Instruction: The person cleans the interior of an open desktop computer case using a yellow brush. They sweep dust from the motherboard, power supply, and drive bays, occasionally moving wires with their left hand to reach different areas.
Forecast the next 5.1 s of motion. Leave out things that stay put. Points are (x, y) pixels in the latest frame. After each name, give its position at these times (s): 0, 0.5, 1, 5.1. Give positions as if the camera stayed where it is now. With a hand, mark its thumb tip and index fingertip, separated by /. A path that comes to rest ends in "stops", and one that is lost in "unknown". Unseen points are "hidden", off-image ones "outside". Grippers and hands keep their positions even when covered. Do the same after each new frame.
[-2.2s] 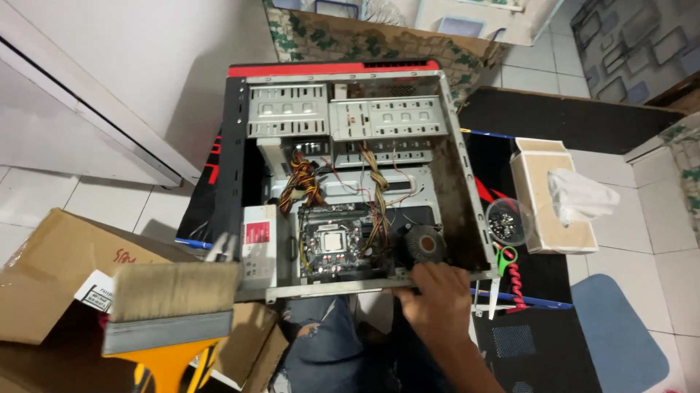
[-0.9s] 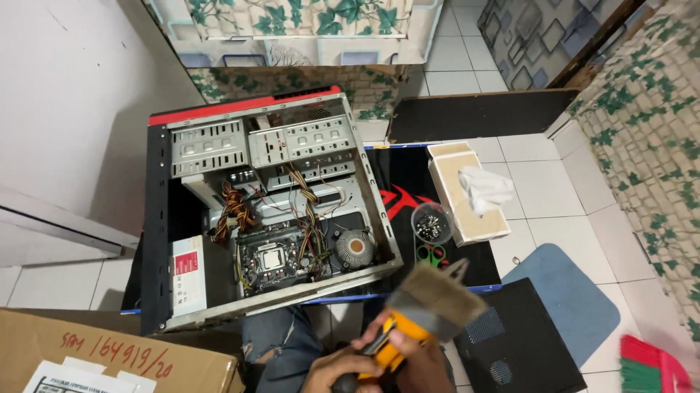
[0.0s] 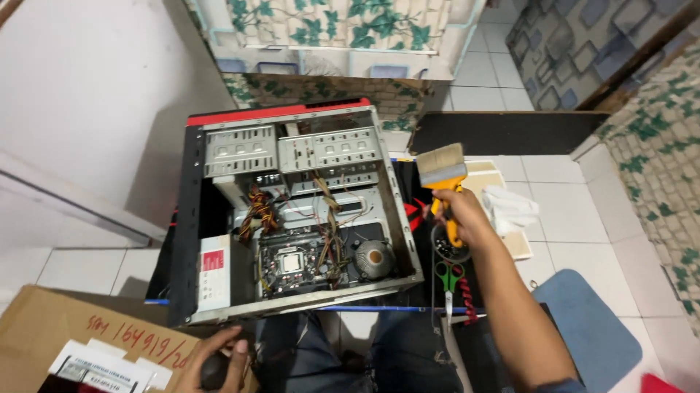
yellow-handled paint brush: (444, 183) (412, 189) (410, 188) (418, 188)
black-handled screwdriver: (215, 369) (272, 358) outside hidden
left hand: (244, 342)/(239, 328) (291, 347)/(288, 331) (240, 374)/(238, 367) (320, 310)/(321, 278)
right hand: (433, 193)/(438, 204) (402, 201)/(405, 199) (405, 209)/(416, 212) unknown

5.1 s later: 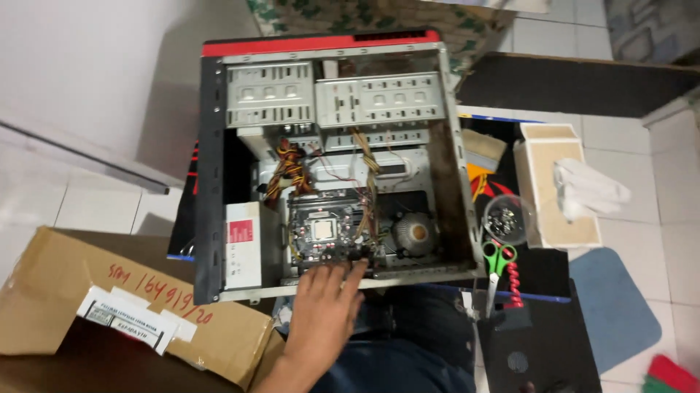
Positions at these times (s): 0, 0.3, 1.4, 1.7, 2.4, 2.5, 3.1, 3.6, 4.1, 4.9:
yellow-handled paint brush: (479, 162) (479, 162) (479, 162) (479, 162) (479, 162) (479, 162) (497, 149) (375, 189) (300, 172) (311, 180)
left hand: (359, 295)/(363, 261) (350, 288)/(363, 265) (356, 290)/(365, 261) (361, 284)/(367, 259) (274, 292)/(278, 282) (236, 271)/(239, 263) (216, 223)/(215, 214) (227, 179)/(219, 168) (233, 181)/(221, 169) (250, 183)/(242, 167)

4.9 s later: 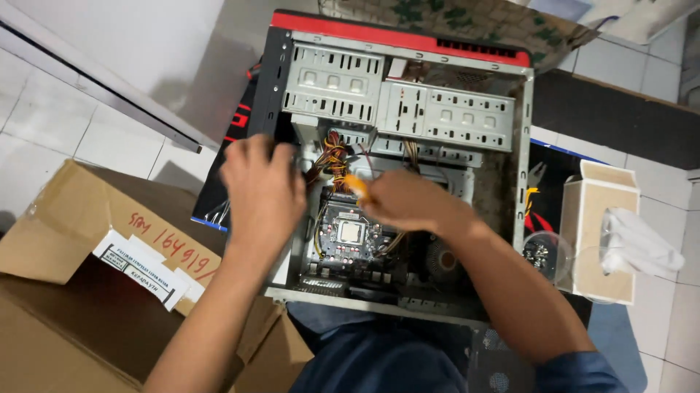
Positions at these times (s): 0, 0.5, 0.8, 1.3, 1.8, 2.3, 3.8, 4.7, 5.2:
yellow-handled paint brush: (359, 190) (396, 170) (358, 183) (367, 169) (385, 162) (390, 159) (382, 161) (368, 174) (386, 151)
red, yellow and black power cable bundle: (331, 162) (339, 168) (343, 171) stops
left hand: (295, 178)/(291, 160) (346, 187)/(351, 183) (333, 175)/(347, 178) (332, 174)/(347, 177) (331, 175)/(346, 179) (332, 174)/(347, 178) stops
right hand: (363, 216)/(382, 219) (384, 155)/(397, 166) (358, 191)/(357, 189) (359, 188)/(373, 187) (380, 178)/(393, 186) (379, 173)/(390, 184) (378, 172)/(396, 180) (363, 188)/(379, 187) (384, 172)/(394, 180)

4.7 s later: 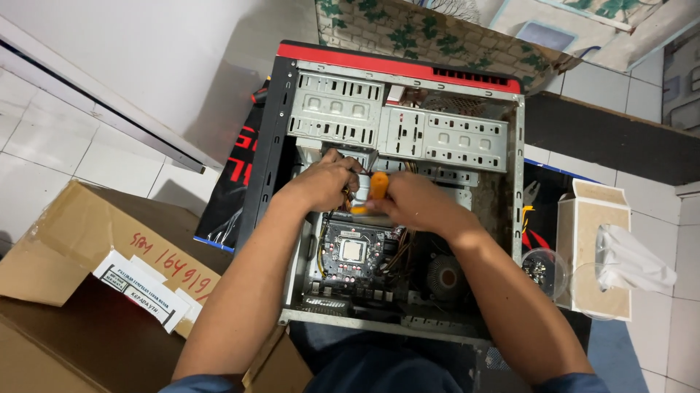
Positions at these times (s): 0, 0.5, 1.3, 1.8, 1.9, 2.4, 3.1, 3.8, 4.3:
yellow-handled paint brush: (372, 196) (388, 174) (389, 179) (400, 180) (403, 178) (397, 179) (354, 211) (359, 206) (362, 208)
right hand: (367, 210)/(382, 209) (386, 194)/(395, 201) (384, 193)/(388, 194) (397, 160)/(405, 179) (401, 156)/(404, 173) (392, 163)/(395, 174) (352, 224)/(365, 223) (365, 223)/(376, 228) (368, 227)/(375, 225)

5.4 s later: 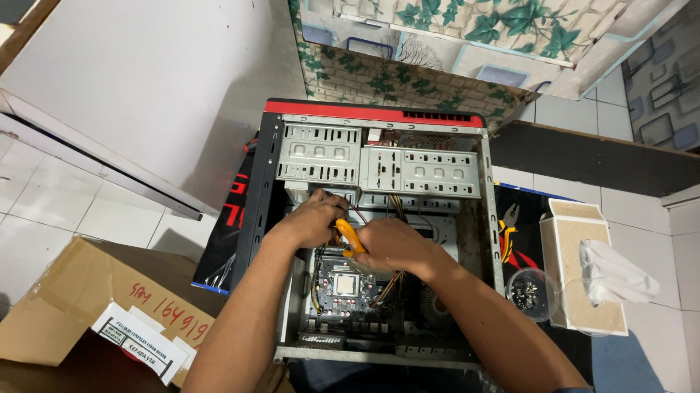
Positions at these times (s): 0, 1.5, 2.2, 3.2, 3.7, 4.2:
yellow-handled paint brush: (351, 240) (353, 237) (354, 237) (338, 251) stops
right hand: (356, 260)/(366, 253) (361, 261)/(379, 257) (359, 259)/(381, 259) (347, 268)/(358, 265) (335, 264)/(353, 262) (337, 264)/(355, 263)

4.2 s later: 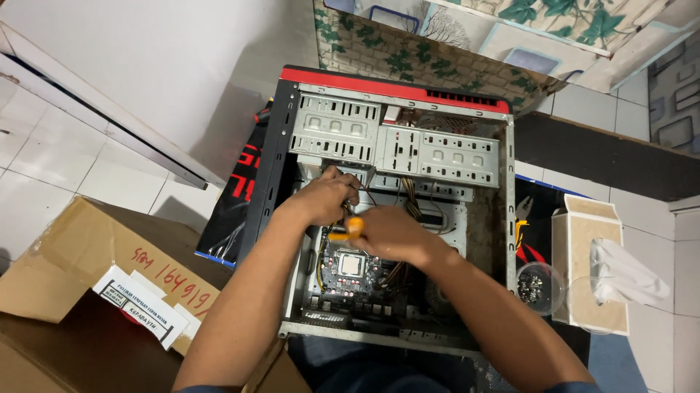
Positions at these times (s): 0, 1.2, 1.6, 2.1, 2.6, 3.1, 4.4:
yellow-handled paint brush: (348, 230) (338, 256) (340, 244) (378, 204) (359, 219) (383, 212) (373, 201)
right hand: (347, 244)/(365, 244) (340, 273)/(358, 272) (334, 261)/(346, 258) (369, 218)/(377, 214) (355, 231)/(352, 221) (385, 225)/(404, 227) (374, 226)/(385, 224)

